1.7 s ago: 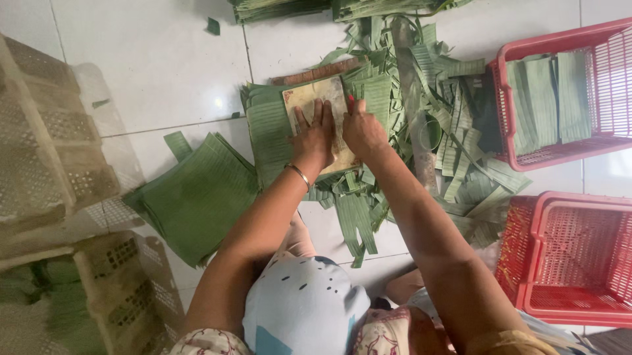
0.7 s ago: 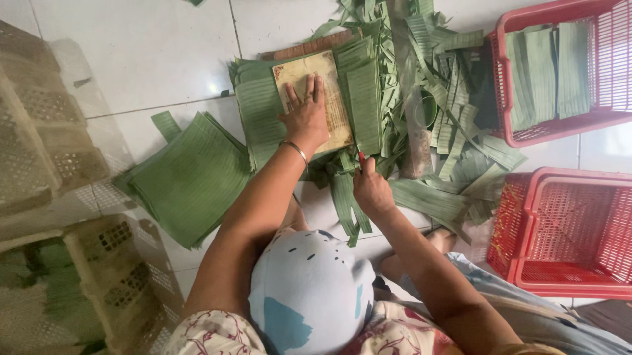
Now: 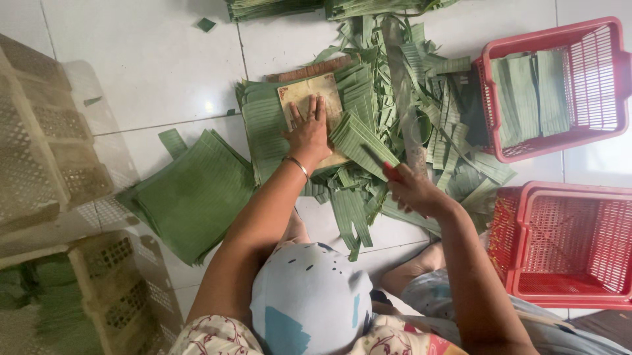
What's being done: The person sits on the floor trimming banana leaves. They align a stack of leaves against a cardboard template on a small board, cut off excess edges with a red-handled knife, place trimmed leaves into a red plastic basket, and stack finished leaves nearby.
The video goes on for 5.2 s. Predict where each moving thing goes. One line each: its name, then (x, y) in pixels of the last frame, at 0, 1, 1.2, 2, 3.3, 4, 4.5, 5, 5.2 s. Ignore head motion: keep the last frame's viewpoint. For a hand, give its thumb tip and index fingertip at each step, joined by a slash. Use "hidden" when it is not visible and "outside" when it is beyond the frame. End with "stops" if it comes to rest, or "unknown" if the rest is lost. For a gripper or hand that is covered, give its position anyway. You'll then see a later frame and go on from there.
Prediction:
red-handled knife: (386, 167) (389, 112) (389, 116) (391, 132) (391, 132) (393, 121) (342, 95) (342, 100) (349, 128)
bunch of wide leaf offcuts: (362, 146) (363, 134) (358, 124) (350, 90) (442, 80) (445, 99) stops
left hand: (330, 153)/(321, 97) (323, 152)/(319, 98) (321, 150)/(318, 100) (327, 147)/(318, 100) (327, 158)/(318, 102) (325, 152)/(318, 100) (324, 150)/(319, 99) (323, 152)/(317, 101) (318, 136)/(316, 94)
right hand: (393, 180)/(396, 176) (365, 131)/(377, 122) (351, 116)/(375, 92) (348, 120)/(366, 98) (418, 104)/(430, 97) (389, 105)/(400, 101) (338, 115)/(348, 104) (343, 123)/(349, 112) (349, 152)/(355, 140)

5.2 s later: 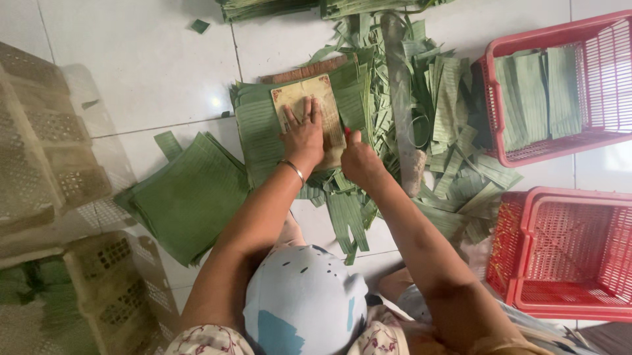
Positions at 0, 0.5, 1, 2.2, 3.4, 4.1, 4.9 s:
red-handled knife: (347, 130) (365, 181) (336, 89) (340, 86) (363, 220) stops
bunch of wide leaf offcuts: (354, 104) (354, 104) (354, 104) (354, 104) (353, 99) (358, 95) (451, 101)
left hand: (317, 137)/(315, 94) (323, 152)/(315, 98) (325, 154)/(317, 101) (321, 147)/(316, 100) (319, 154)/(314, 102) (321, 156)/(313, 102) (320, 139)/(317, 105)
right hand: (349, 154)/(355, 141) (366, 196)/(373, 183) (340, 106)/(347, 100) (341, 103)/(348, 96) (344, 96)/(370, 97) (351, 103)/(377, 85) (438, 80)/(472, 72)

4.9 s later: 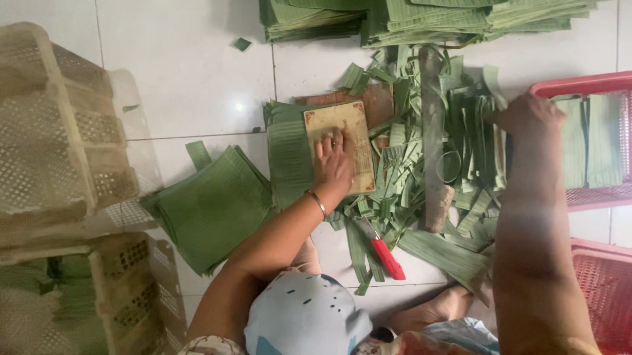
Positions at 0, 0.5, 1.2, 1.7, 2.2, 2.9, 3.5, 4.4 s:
yellow cardboard template: (339, 149) (349, 151) (352, 154) (346, 156) (330, 157) (306, 160) (341, 151) (335, 147)
stack of banana leaves: (301, 155) (309, 156) (314, 159) (306, 143) (366, 142) (345, 142) (310, 154) (306, 150)
left hand: (343, 161)/(344, 128) (364, 175)/(362, 179) (360, 176)/(354, 138) (372, 219)/(379, 195) (292, 153)/(314, 160) (292, 168)/(292, 161) (287, 159)/(290, 160) (334, 151)/(338, 126)
right hand: (470, 114)/(507, 110) (282, 105)/(298, 101) (325, 138)/(307, 110) (329, 140)/(323, 124) (362, 170)/(366, 168) (315, 162)/(341, 150) (347, 153)/(372, 140) (350, 160)/(373, 148)

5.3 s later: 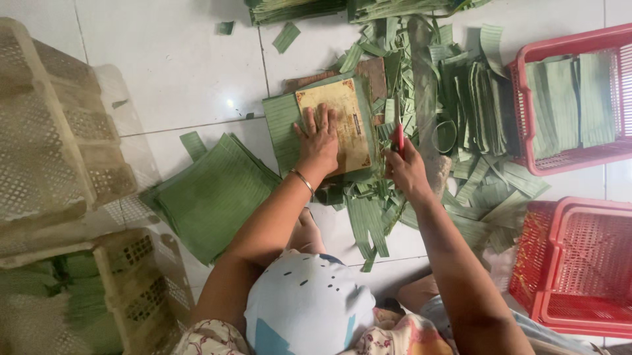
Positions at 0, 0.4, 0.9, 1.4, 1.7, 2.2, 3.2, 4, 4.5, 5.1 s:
red-handled knife: (399, 134) (365, 105) (361, 105) (372, 165) (384, 216) (364, 99) (390, 192) (375, 175) (398, 145) (389, 152)
bunch of thin leaf strips: hidden hidden hidden hidden hidden hidden (380, 136) (380, 136) (403, 112) (406, 113)
right hand: (390, 157)/(394, 145) (360, 117)/(371, 115) (355, 115)/(366, 112) (369, 179)/(379, 175) (381, 227)/(390, 221) (358, 109)/(369, 104) (384, 204)/(394, 199) (371, 183)/(381, 179) (383, 158)/(392, 157) (384, 164)/(392, 164)

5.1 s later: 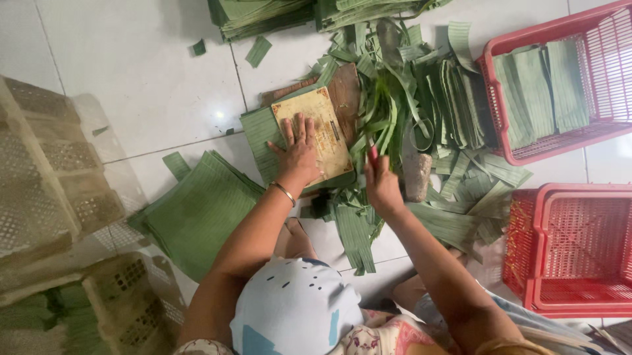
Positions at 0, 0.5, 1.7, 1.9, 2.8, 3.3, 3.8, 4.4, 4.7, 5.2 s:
red-handled knife: (372, 153) (380, 125) (376, 83) stops
yellow cardboard template: (312, 137) (313, 136) (293, 89) (237, 85) (175, 155) stops
stack of banana leaves: (281, 144) (282, 144) (307, 152) (313, 146) (308, 140) (313, 142) (307, 136) (308, 133) stops
long metal ruler: (411, 163) (411, 163) (411, 163) (411, 163) (411, 163) (411, 163) (411, 163) (407, 155) (408, 153) (417, 104)
bunch of thin leaf strips: (385, 113) (391, 101) (382, 120) stops
left hand: (320, 172)/(308, 119) (318, 170)/(309, 117) (310, 157)/(299, 133) (317, 156)/(307, 132) (293, 133)/(277, 91) (287, 149)/(248, 127) (296, 163)/(295, 134) (328, 174)/(328, 145) (330, 175)/(337, 141) (335, 172)/(325, 131)
right hand: (370, 165)/(378, 164) (371, 139)/(380, 138) (325, 94)/(329, 79) (263, 85)/(267, 68) (287, 188)/(285, 186) (321, 188)/(324, 180) (344, 159)/(350, 146) (411, 147)/(419, 147) (407, 147)/(420, 143) (429, 158)/(428, 161)

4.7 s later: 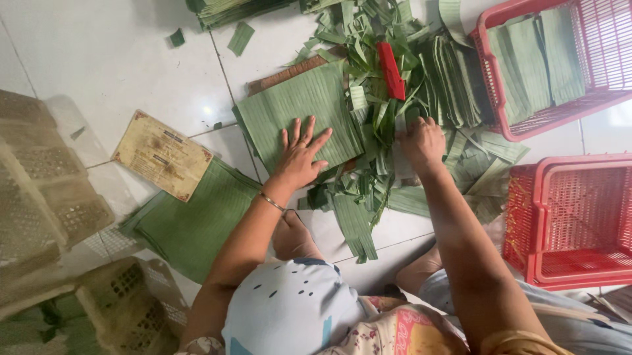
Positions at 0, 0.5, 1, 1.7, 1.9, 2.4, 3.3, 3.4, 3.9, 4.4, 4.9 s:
red-handled knife: (389, 62) (389, 62) (389, 62) (362, 81) (368, 80) (384, 119) (333, 94) (329, 92) (331, 89) (330, 92) (358, 169)
long metal ruler: (404, 136) (412, 84) (321, 119) (329, 127) (329, 127) (329, 124) (329, 123) stops
left hand: (325, 164)/(330, 129) (330, 161)/(317, 120) (330, 165)/(325, 120) (337, 169)/(322, 116) (338, 168)/(324, 115) (338, 166)/(325, 113) (338, 162)/(326, 111) (338, 165)/(326, 111) (337, 168)/(326, 112) (335, 166)/(324, 113) (333, 163)/(324, 110)
right hand: (402, 130)/(415, 126) (426, 140)/(425, 143) (347, 155)/(355, 160) (366, 54)/(381, 50) (364, 70)/(380, 57) (373, 139)/(384, 137) (330, 112)/(343, 107) (327, 111)/(338, 106) (330, 113)/(336, 115) (326, 111)/(339, 103) (359, 182)/(369, 175)

